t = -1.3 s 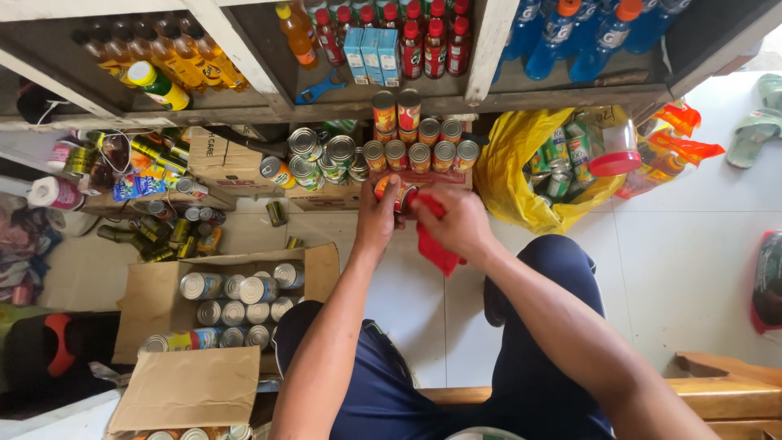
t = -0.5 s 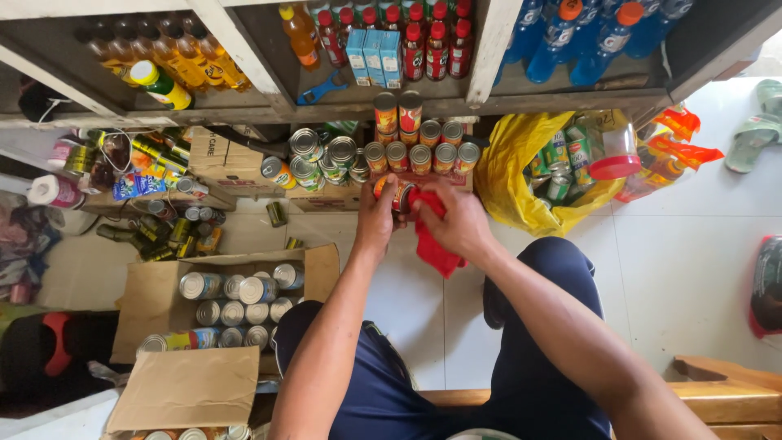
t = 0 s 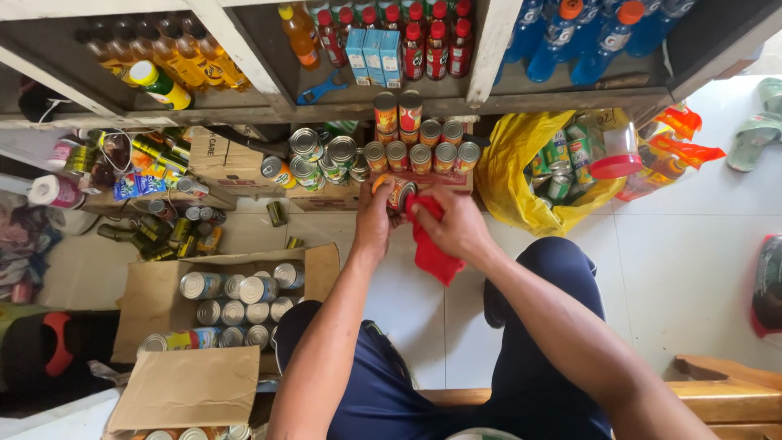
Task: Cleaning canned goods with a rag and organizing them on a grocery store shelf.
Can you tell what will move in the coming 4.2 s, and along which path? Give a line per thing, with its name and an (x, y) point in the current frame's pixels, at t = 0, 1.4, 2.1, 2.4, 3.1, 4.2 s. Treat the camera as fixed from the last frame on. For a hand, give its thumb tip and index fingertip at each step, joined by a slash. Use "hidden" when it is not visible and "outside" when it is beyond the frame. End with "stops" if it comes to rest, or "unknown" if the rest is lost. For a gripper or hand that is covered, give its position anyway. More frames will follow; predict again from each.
small orange-labeled can: (396, 193) (394, 192) (404, 226) (405, 222) (400, 224) (403, 216)
red rag: (434, 244) (438, 228) (445, 226) (437, 221) (422, 215) (428, 221)
left hand: (389, 174)/(386, 176) (376, 168)/(389, 173) (410, 201)/(422, 188) (411, 198)/(417, 185) (406, 199)/(416, 184) (400, 183)/(405, 167)
right hand: (417, 214)/(418, 201) (433, 189)/(429, 182) (435, 185)/(428, 178) (438, 178)/(439, 170) (429, 194)/(418, 183) (427, 190)/(416, 193)

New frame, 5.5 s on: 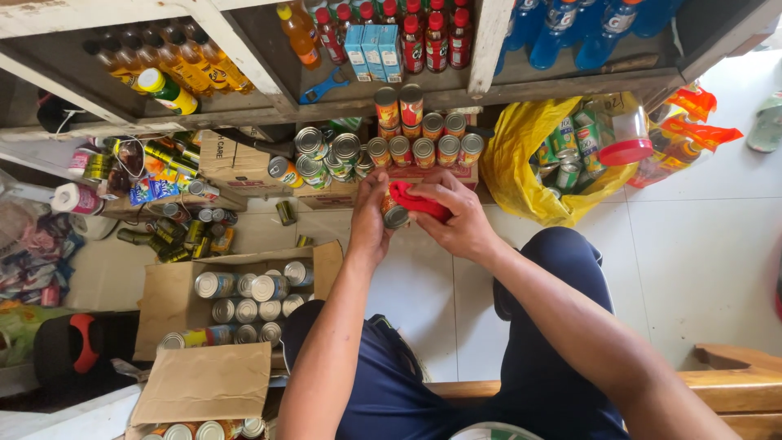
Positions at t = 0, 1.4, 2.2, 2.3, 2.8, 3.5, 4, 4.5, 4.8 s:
red rag: (420, 203) (440, 253) (445, 248) (446, 249) (449, 255) (447, 254) (447, 238) (452, 248) (443, 244)
left hand: (377, 171)/(380, 170) (383, 172)/(403, 187) (390, 176)/(404, 190) (392, 175)/(404, 189) (395, 178)/(408, 189) (384, 177)/(398, 189) (392, 175)/(404, 184) (383, 171)/(400, 183) (386, 177)/(403, 187)
right hand: (408, 214)/(406, 192) (410, 230)/(404, 221) (421, 207)/(421, 201) (421, 213)/(421, 207) (419, 222)/(423, 214) (417, 219)/(423, 212) (424, 201)/(432, 194) (423, 212)/(419, 205) (413, 224)/(408, 216)

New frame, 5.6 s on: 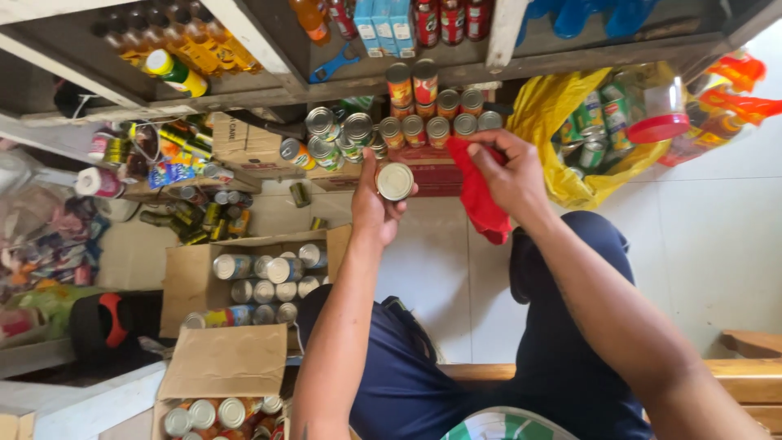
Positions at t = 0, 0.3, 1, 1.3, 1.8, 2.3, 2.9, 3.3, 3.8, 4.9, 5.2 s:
small orange-labeled can: (395, 181) (389, 179) (395, 179) (406, 181) stops
red rag: (480, 196) (472, 201) (454, 216) (476, 178) (440, 199) (436, 205) (446, 188) (441, 196) (445, 199) (462, 235) (457, 235)
left hand: (363, 147)/(398, 161) (357, 147)/(391, 156) (369, 148)/(396, 155) (392, 152)/(413, 159) (388, 155)/(405, 163) (394, 155)/(410, 164) (399, 151)/(414, 164) (392, 152)/(412, 166) (397, 153)/(417, 168) (402, 157)/(411, 158) (403, 158)/(411, 157)
right hand: (472, 153)/(467, 144) (451, 166)/(453, 150) (428, 202)/(418, 192) (429, 204)/(423, 197) (424, 199)/(423, 187) (424, 207)/(419, 201) (434, 186)/(435, 176) (427, 196)/(423, 183) (430, 196)/(425, 185) (429, 203)/(431, 196) (424, 208)/(425, 202)

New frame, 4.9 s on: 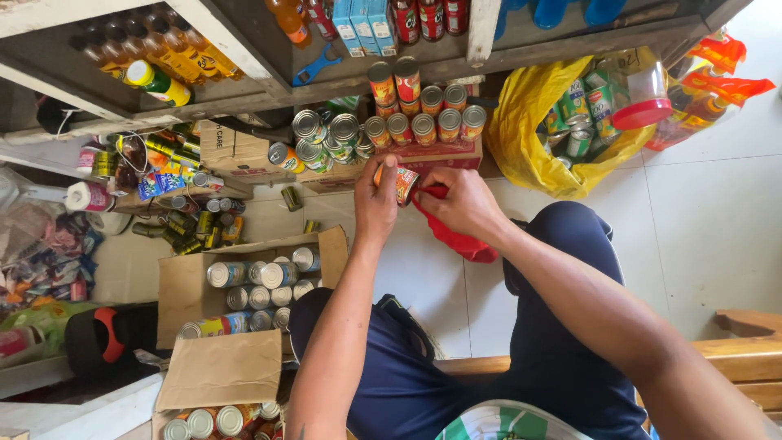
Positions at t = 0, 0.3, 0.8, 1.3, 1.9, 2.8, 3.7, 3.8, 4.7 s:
red rag: (455, 232) (450, 233) (445, 239) (444, 211) (446, 223) (453, 196) (421, 192) (415, 194) (426, 180)
left hand: (390, 157)/(400, 157) (391, 158)/(400, 157) (397, 162)/(405, 155) (386, 153)/(403, 157) (388, 156)/(405, 163) (398, 159)/(372, 147) (417, 188)/(399, 148) (413, 189)/(404, 153) (424, 196)/(418, 156)
right hand: (420, 202)/(422, 195) (415, 207)/(416, 201) (428, 184)/(427, 185) (420, 183)/(419, 176) (418, 206)/(414, 199) (465, 132)/(462, 134) (416, 200)/(405, 197) (413, 209)/(396, 194) (421, 190)/(405, 174)

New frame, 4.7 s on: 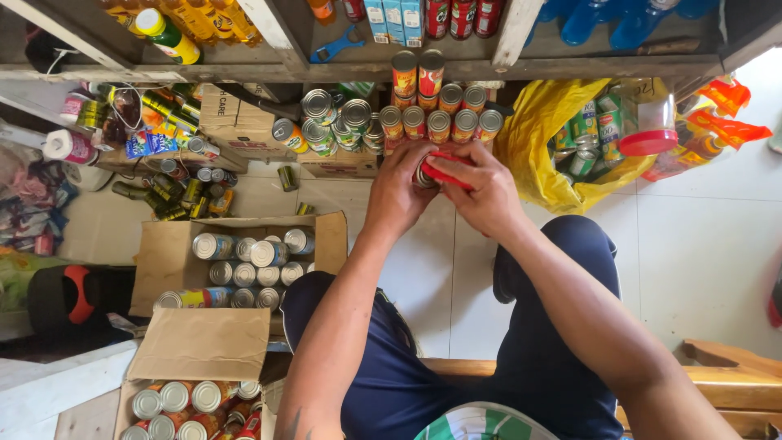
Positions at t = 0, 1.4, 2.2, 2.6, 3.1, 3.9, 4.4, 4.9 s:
red rag: (446, 172) (454, 183) (440, 185) (439, 189) (450, 185) (454, 191) (435, 177) (426, 188)
left hand: (439, 189)/(440, 148) (433, 190)/(433, 147) (435, 194)/(438, 151) (431, 191)/(434, 149) (433, 191)/(431, 145) (408, 142)/(429, 160) (406, 141)/(426, 163) (398, 140)/(414, 168)
right hand: (439, 182)/(426, 164) (448, 187)/(434, 171) (439, 197)/(422, 182) (439, 200)/(422, 185) (444, 192)/(428, 176) (445, 171)/(436, 148) (431, 193)/(418, 175) (425, 205)/(408, 186)

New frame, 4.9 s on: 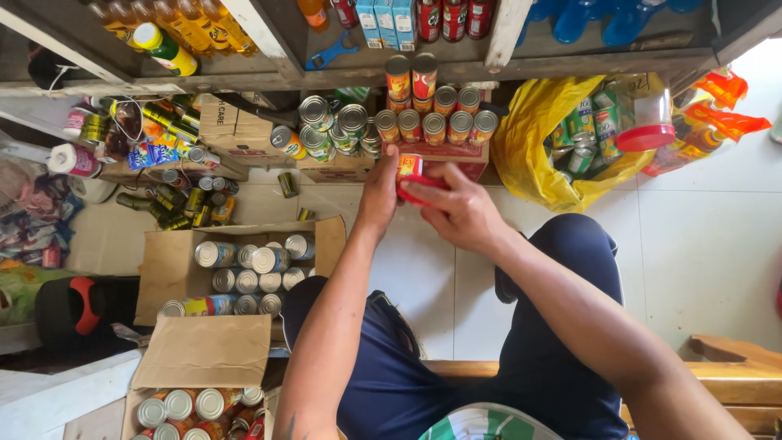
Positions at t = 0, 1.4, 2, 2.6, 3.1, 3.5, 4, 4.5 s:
red rag: (422, 189) (424, 182) (431, 170) (420, 191) (433, 173) (444, 187) (459, 182) (457, 204)
left hand: (393, 143)/(410, 170) (391, 140)/(405, 149) (391, 139)/(402, 149) (380, 137)/(390, 143) (388, 130)/(406, 133) (384, 135)/(398, 143) (374, 139)/(413, 151) (383, 137)/(405, 151)
right hand: (421, 206)/(403, 188) (420, 202)/(405, 178) (425, 186)/(408, 161) (421, 210)/(398, 189) (426, 188)/(407, 162) (425, 183)/(411, 158) (455, 158)/(447, 130) (475, 133)/(465, 125)

